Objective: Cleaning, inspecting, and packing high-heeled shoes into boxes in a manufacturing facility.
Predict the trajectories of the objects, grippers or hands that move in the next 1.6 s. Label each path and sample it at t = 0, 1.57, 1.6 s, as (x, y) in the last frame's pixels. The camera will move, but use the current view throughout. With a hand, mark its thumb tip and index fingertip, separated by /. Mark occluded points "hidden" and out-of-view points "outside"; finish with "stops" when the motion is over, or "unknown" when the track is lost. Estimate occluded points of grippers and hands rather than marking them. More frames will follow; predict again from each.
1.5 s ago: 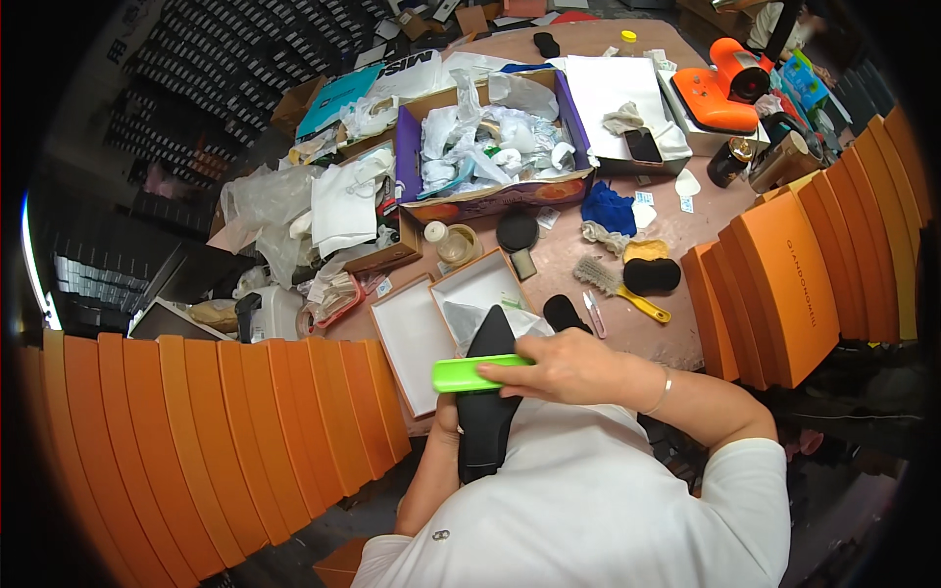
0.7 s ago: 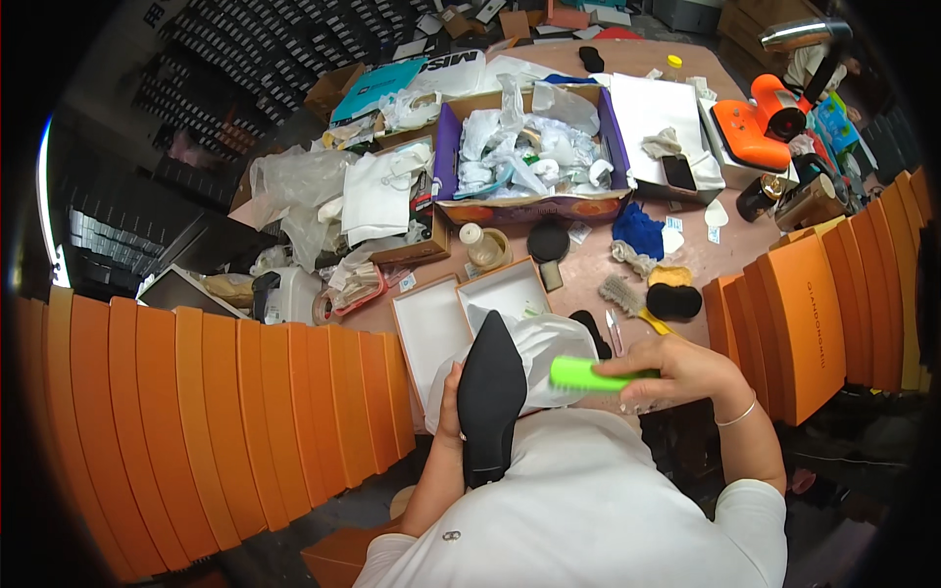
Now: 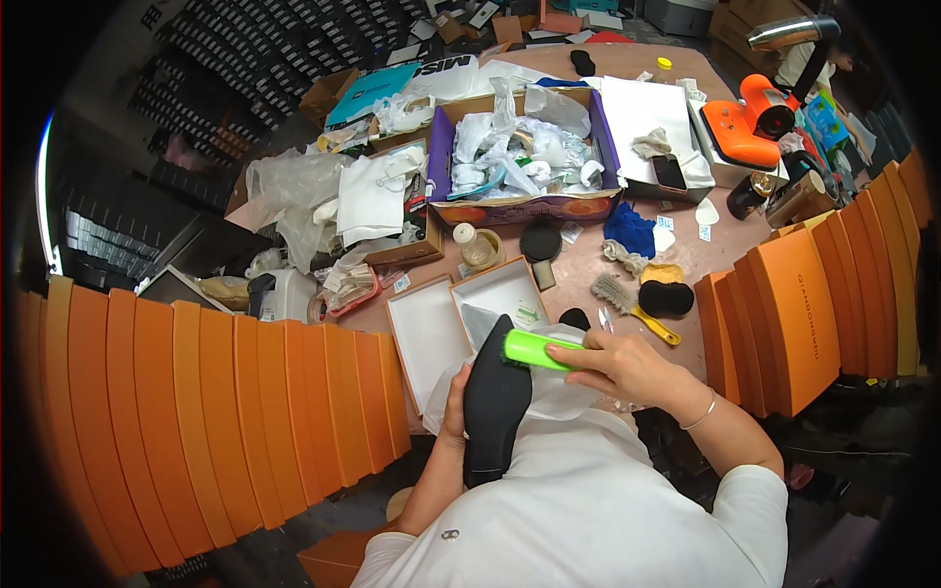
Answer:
green brush: (547, 351) (655, 363) (655, 363)
black pointed-toe shoe: (496, 400) (605, 428) (601, 436)
translucent white shoe bag: (556, 385) (457, 420) (456, 421)
left hand: (462, 363)/(501, 351) (471, 375)/(469, 353) (467, 379)/(469, 358)
right hand: (564, 383)/(546, 356) (655, 466)/(607, 459) (649, 479)/(604, 468)

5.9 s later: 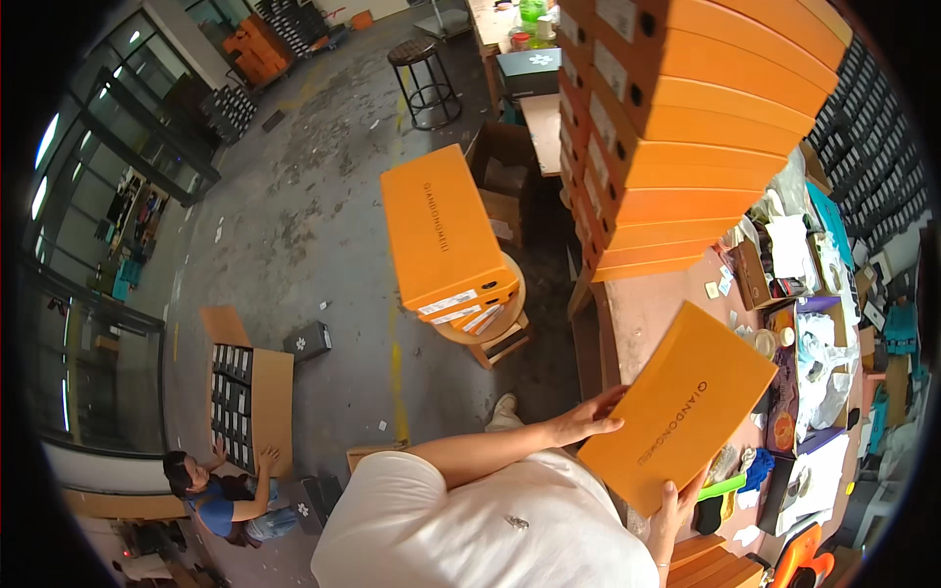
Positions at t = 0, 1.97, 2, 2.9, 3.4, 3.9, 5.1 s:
orange shoebox lid: (678, 407) (461, 217) stops
orange shoebox lid: hidden (724, 308) (731, 305) (816, 276) stops
black shoe with tan insole: hidden (701, 364) (701, 364) (704, 367) (714, 347) (698, 348) (730, 351)
translucent white shoe bag: hidden (693, 369) (693, 369) (702, 342) (694, 348) (687, 343) (741, 350)
left hand: (620, 417)/(628, 382) (644, 266)/(641, 278) (650, 271)/(646, 276) (673, 368)/(677, 371) (662, 367)/(668, 339) (650, 361)/(656, 347) (728, 335)/(735, 328)
right hand: (671, 476)/(699, 440) (667, 382)/(694, 367) (674, 385)/(698, 372) (720, 389)/(709, 385) (712, 398)/(738, 382) (690, 392)/(696, 383) (762, 348)/(773, 337)

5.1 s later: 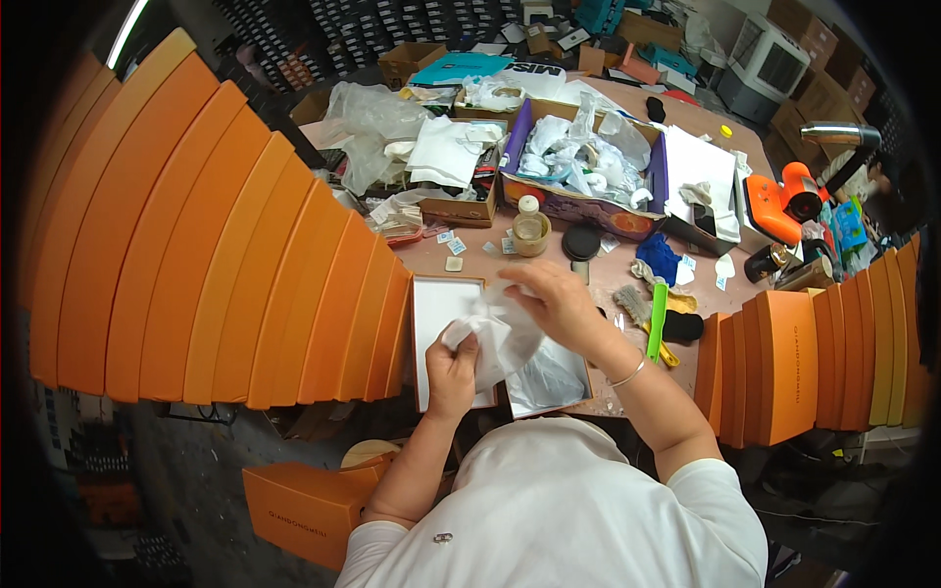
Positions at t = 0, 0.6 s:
black shoe with tan insole: (497, 338) (537, 328)
translucent white shoe bag: (497, 335) (531, 320)
left hand: (479, 333)/(479, 313) (497, 290)/(511, 277)
right hand: (510, 297)/(503, 278) (567, 364)/(561, 344)

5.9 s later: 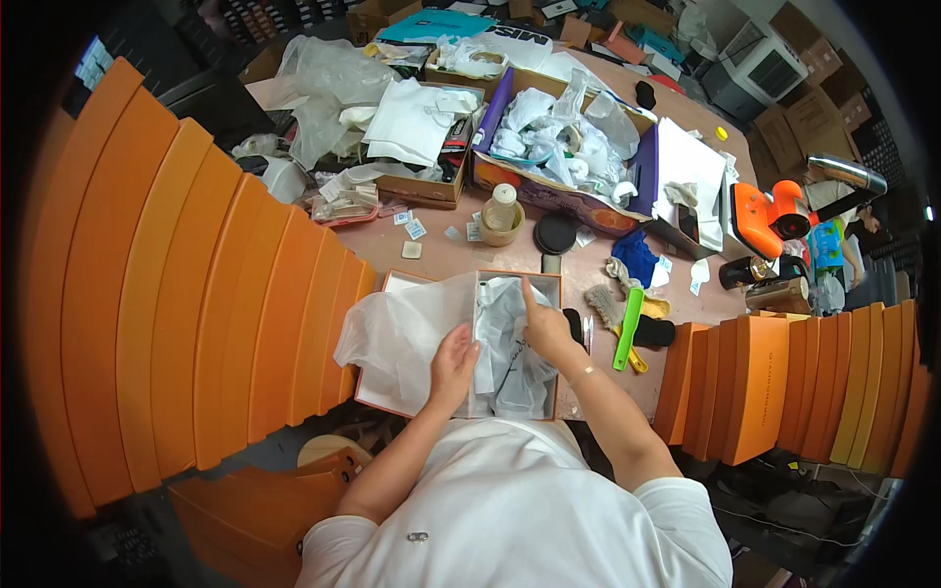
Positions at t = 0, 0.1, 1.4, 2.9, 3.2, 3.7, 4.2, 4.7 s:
green brush: (628, 328) (628, 328) (628, 328) (625, 309) (508, 379) (494, 383) (552, 296) (578, 295)
black strappy heeled sandal: hidden hidden (569, 330) (476, 298) (491, 292) (475, 293) (472, 315) (476, 334)
crumpled white wrapping paper: (512, 345) (512, 345) (397, 314) hidden hidden hidden hidden hidden
left hand: (487, 360)/(480, 346) (480, 358)/(473, 342) (381, 299)/(393, 291) (469, 292)/(479, 294) (472, 291)/(497, 293) (462, 292)/(479, 277) (472, 315)/(475, 307) (452, 335)/(469, 324)
right hand: (528, 325)/(527, 306) (538, 333)/(530, 307) (600, 385)/(606, 366) (628, 324)/(635, 310) (595, 345)/(585, 320) (580, 367)/(560, 345) (569, 338)/(571, 308) (580, 325)/(585, 301)

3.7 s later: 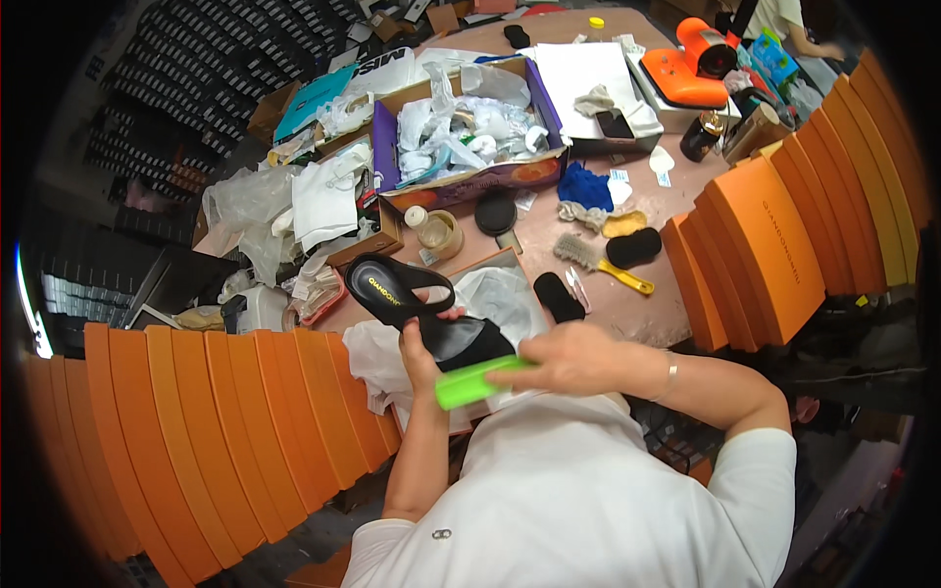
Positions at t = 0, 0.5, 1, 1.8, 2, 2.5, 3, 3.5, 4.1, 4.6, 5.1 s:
green brush: (482, 382) (486, 284) (538, 260) (562, 235) (582, 234) (589, 227) stops
black strappy heeled sandal: (426, 315) (440, 332) (440, 349) (442, 333) (445, 344) (458, 368) (415, 334) (432, 354) (424, 354) (404, 349) (407, 358)
black oval sponge: (557, 298) (557, 298) (557, 298) (557, 298) (557, 298) (547, 288) (480, 205) (448, 372) (400, 352) (474, 355) (523, 315)
left hand: (412, 320)/(425, 299) (438, 333)/(442, 323) (416, 361)/(435, 343) (461, 341)/(447, 325) (422, 323)/(430, 313) (443, 368)/(461, 347) (370, 333)/(393, 307) (384, 344)/(412, 319) (395, 353)/(431, 320) (346, 352)/(372, 322) (385, 342)/(408, 335)
right hand: (558, 331)/(526, 321) (522, 312)/(502, 287) (550, 288)/(544, 264) (574, 278)/(564, 250) (591, 258)/(589, 230) (559, 312)/(558, 285) (504, 219)/(495, 201) (488, 396)/(480, 385) (444, 371)/(444, 359) (514, 369)/(507, 351) (540, 370)/(531, 361)

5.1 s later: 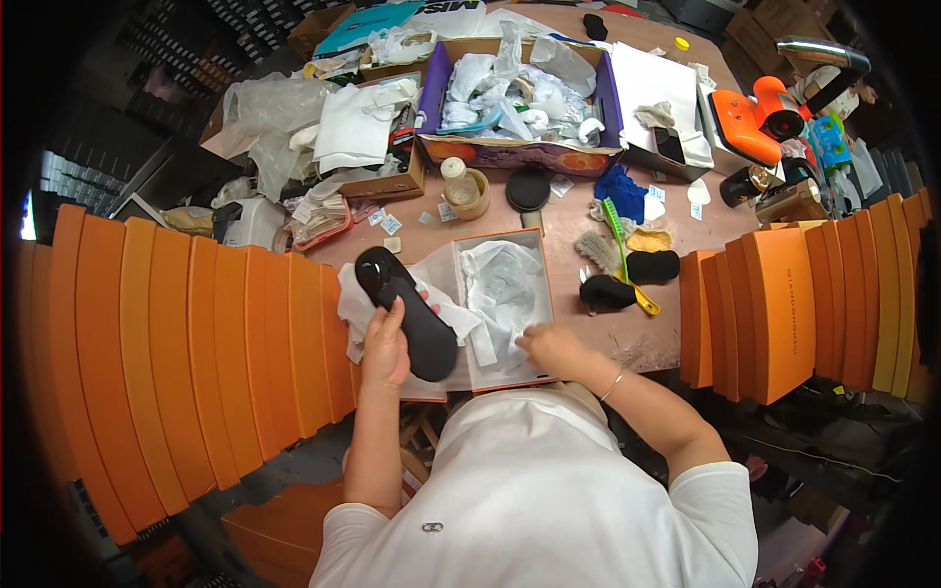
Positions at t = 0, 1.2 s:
black strappy heeled sandal: (407, 313) (432, 317)
left hand: (390, 291)/(412, 289) (414, 310)/(450, 301)
right hand: (531, 358)/(524, 346) (439, 390)/(432, 347)

